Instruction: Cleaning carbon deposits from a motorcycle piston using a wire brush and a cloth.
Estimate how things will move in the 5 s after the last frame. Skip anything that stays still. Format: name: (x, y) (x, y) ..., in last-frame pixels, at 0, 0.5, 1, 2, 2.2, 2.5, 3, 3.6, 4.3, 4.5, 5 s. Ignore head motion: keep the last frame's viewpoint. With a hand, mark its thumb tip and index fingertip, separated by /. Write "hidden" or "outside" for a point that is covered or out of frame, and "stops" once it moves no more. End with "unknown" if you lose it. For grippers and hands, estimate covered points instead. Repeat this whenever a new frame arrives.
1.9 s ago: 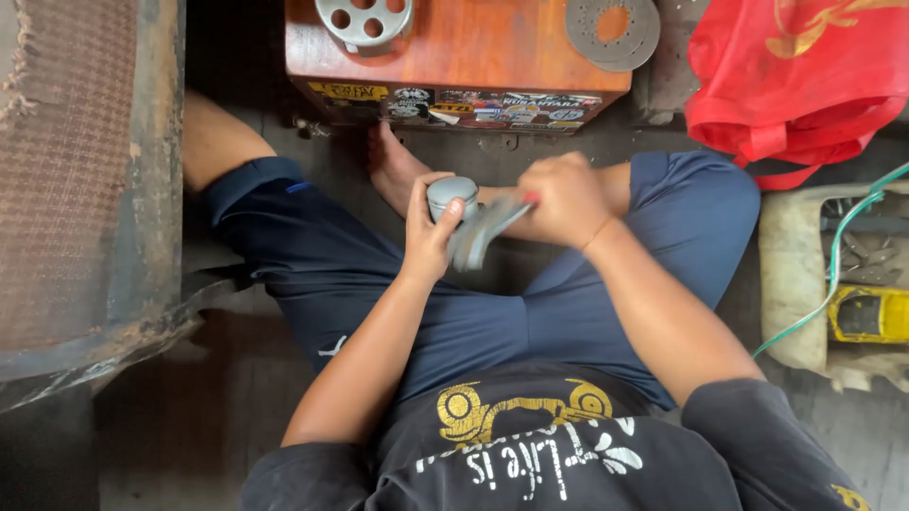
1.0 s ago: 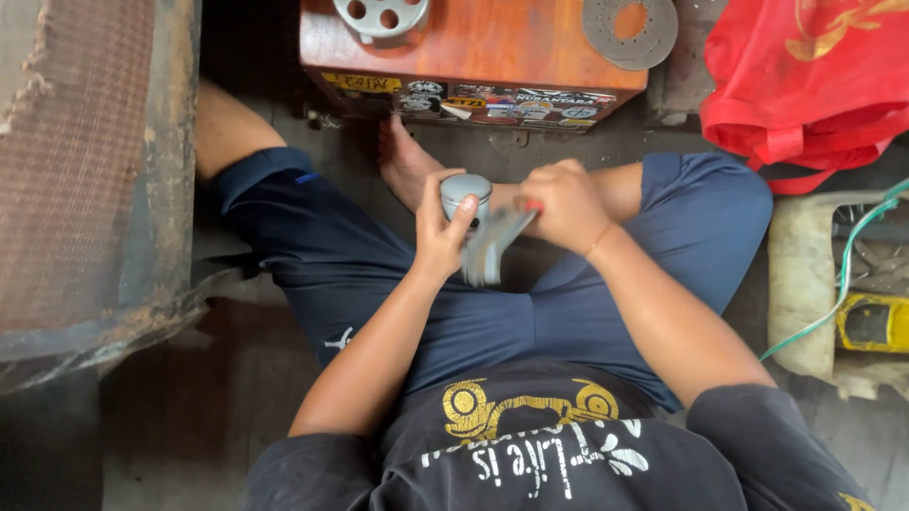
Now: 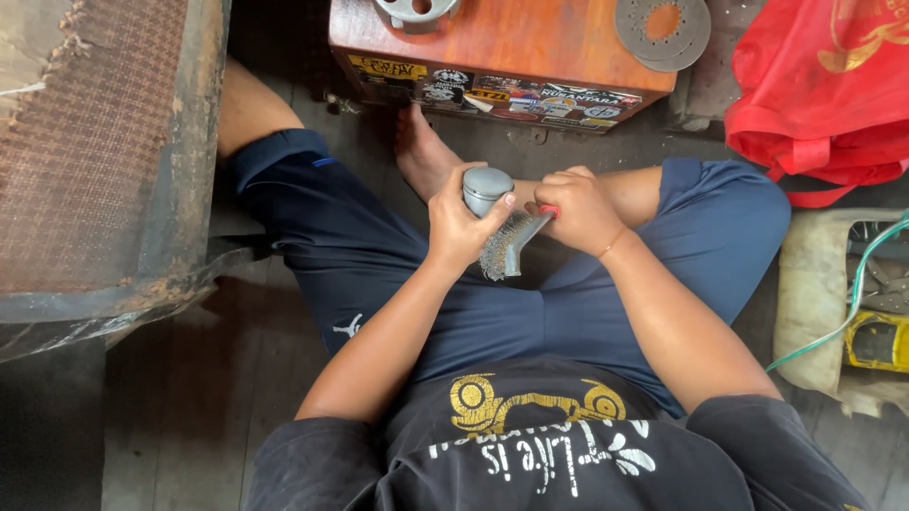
wire brush with red handle: (521, 234) (521, 229) (515, 227) (503, 224) (516, 203) (519, 204) (523, 207) (516, 219) (527, 197) (516, 224) (504, 244)
left hand: (513, 196)/(483, 163) (508, 192)/(478, 155) (502, 190)/(467, 144) (471, 180)/(483, 165) (462, 178)/(480, 162) (464, 180)/(483, 163) (467, 184)/(485, 164) (475, 186)/(492, 170) (474, 206)/(480, 173) (477, 191)/(490, 163) (468, 181)/(491, 173)
right hand: (529, 216)/(549, 214) (527, 217)/(554, 213) (521, 216)/(547, 213) (513, 212)/(535, 208) (532, 195)/(552, 197) (524, 200)/(550, 200) (530, 203)/(554, 202) (518, 208)/(543, 204) (539, 198)/(554, 191) (520, 213)/(541, 207) (516, 231)/(527, 223)

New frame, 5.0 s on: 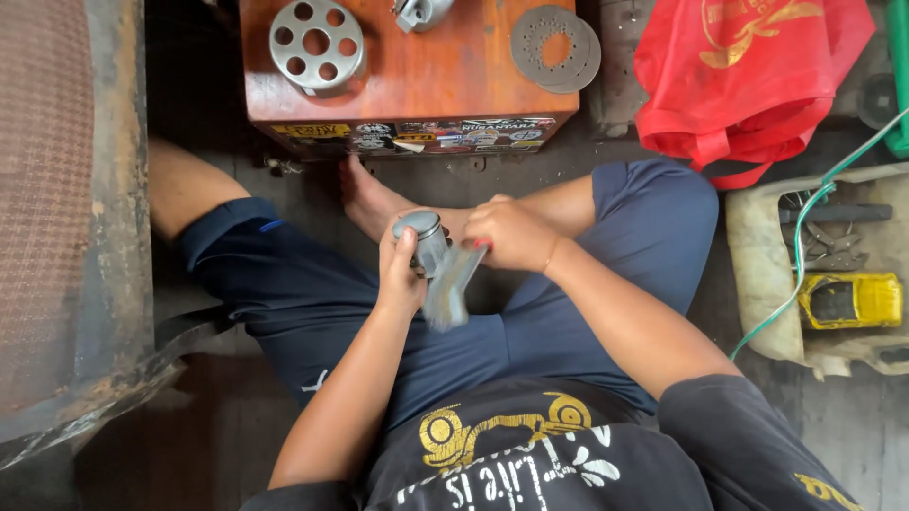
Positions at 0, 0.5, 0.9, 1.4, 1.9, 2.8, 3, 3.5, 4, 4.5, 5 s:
wire brush with red handle: (460, 274) (458, 286) (468, 247) (469, 247) (459, 251) (465, 241) (464, 252) (458, 260) (454, 263) (460, 270) (451, 269)
right hand: (470, 259)/(478, 250) (469, 262)/(477, 255) (487, 235)/(494, 230) (475, 239)/(491, 232) (464, 241)/(482, 231) (478, 240)/(495, 232) (472, 242)/(488, 237) (468, 247)/(480, 241) (466, 249)/(473, 243) stops

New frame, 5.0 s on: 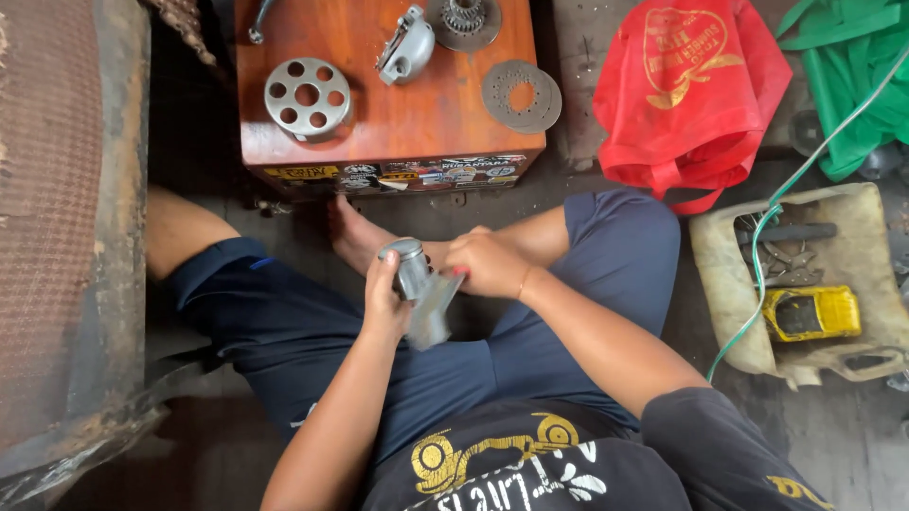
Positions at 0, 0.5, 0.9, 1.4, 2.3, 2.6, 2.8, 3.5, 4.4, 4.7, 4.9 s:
silver metal piston: (409, 265) (413, 268) (411, 270) (415, 273) (410, 266) (410, 267) (408, 264) (428, 271) (422, 279) (429, 270) (413, 272)
wire brush with red handle: (439, 299) (439, 302) (442, 267) (449, 272) (434, 286) (437, 294) (432, 289) (409, 276) (421, 265) (432, 248) (418, 254)
left hand: (390, 247)/(411, 245) (399, 254)/(413, 255) (393, 254)/(408, 260) (398, 253)/(420, 259) (389, 250)/(417, 255) (397, 248)/(413, 245) (390, 247)/(414, 250) (439, 264)/(428, 243) (428, 242)/(421, 248) (443, 249)/(432, 255) (437, 265)/(407, 232)
right hand: (449, 286)/(457, 279) (449, 288)/(458, 282) (459, 265)/(469, 261) (468, 265)/(473, 262) (458, 279)/(468, 275) (455, 277)/(462, 273) (459, 278)/(463, 274) (456, 287)/(458, 274) (452, 282)/(448, 262) (461, 271)/(457, 257) (457, 281)/(460, 269)

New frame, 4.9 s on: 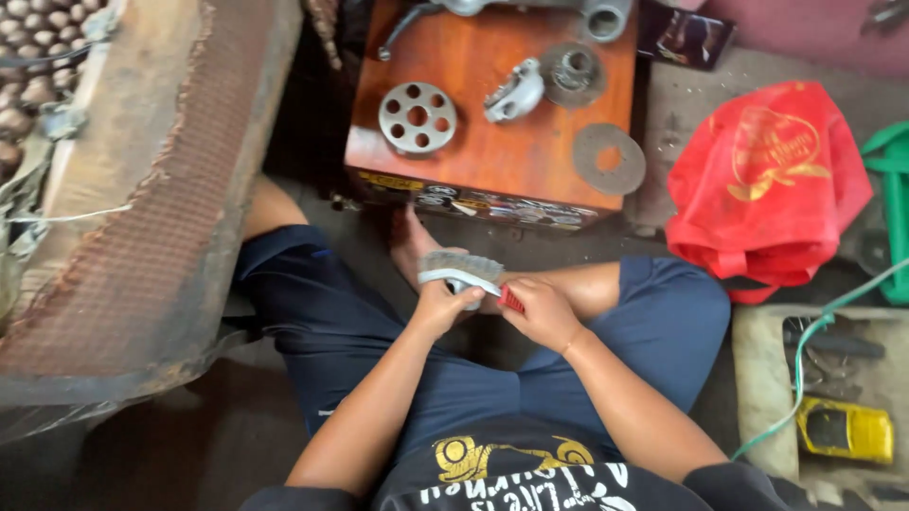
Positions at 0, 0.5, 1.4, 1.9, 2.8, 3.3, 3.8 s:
wire brush with red handle: (472, 275) (459, 285) (465, 273) (470, 301) (482, 280) outside (463, 323)
left hand: (489, 290)/(465, 252) (495, 284)/(475, 255) (480, 284)/(458, 251) (435, 253)/(456, 246) (426, 246)/(449, 251) (438, 251)/(464, 265) (428, 253)/(457, 268)
right hand: (502, 309)/(507, 299) (500, 311)/(501, 293) (502, 297)/(508, 291) (483, 318)/(497, 303) (505, 292)/(519, 296) outside (500, 315)/(513, 306)

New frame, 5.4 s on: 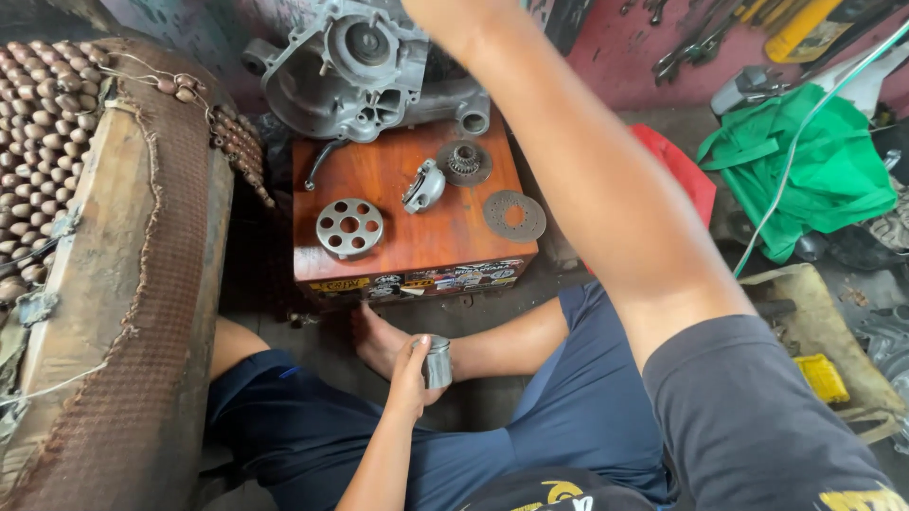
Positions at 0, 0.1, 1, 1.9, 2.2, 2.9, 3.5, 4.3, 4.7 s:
silver metal piston: (435, 361) (434, 361) (425, 361) (415, 358) stops
left hand: (425, 337)/(435, 341) (421, 336)/(434, 340) (413, 334)/(428, 347) (388, 338)/(413, 339) (399, 342)/(421, 327) (404, 344)/(412, 323) (413, 350)/(418, 332) stops

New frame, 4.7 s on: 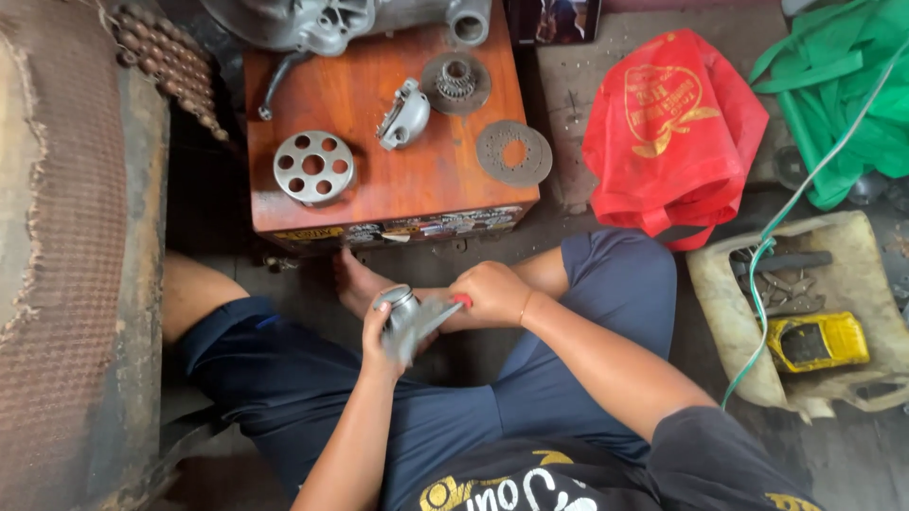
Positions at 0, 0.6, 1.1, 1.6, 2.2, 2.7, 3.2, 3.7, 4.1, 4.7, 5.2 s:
wire brush with red handle: (429, 321) (428, 338) (429, 343) (437, 325) (449, 322) (450, 311) (448, 302) (449, 315) (446, 331) stops
left hand: (389, 301)/(401, 289) (389, 300)/(395, 291) (393, 302)/(399, 289) (404, 301)/(409, 288) stops
right hand: (459, 301)/(469, 306) (457, 313)/(463, 314) (454, 310)/(465, 309) (459, 295)/(464, 295) (469, 288)/(469, 289) (471, 290)/(466, 288) (470, 282)/(465, 279) (465, 288)/(460, 286) (458, 300)/(462, 289) (460, 296)/(457, 295) (458, 291)/(457, 289)

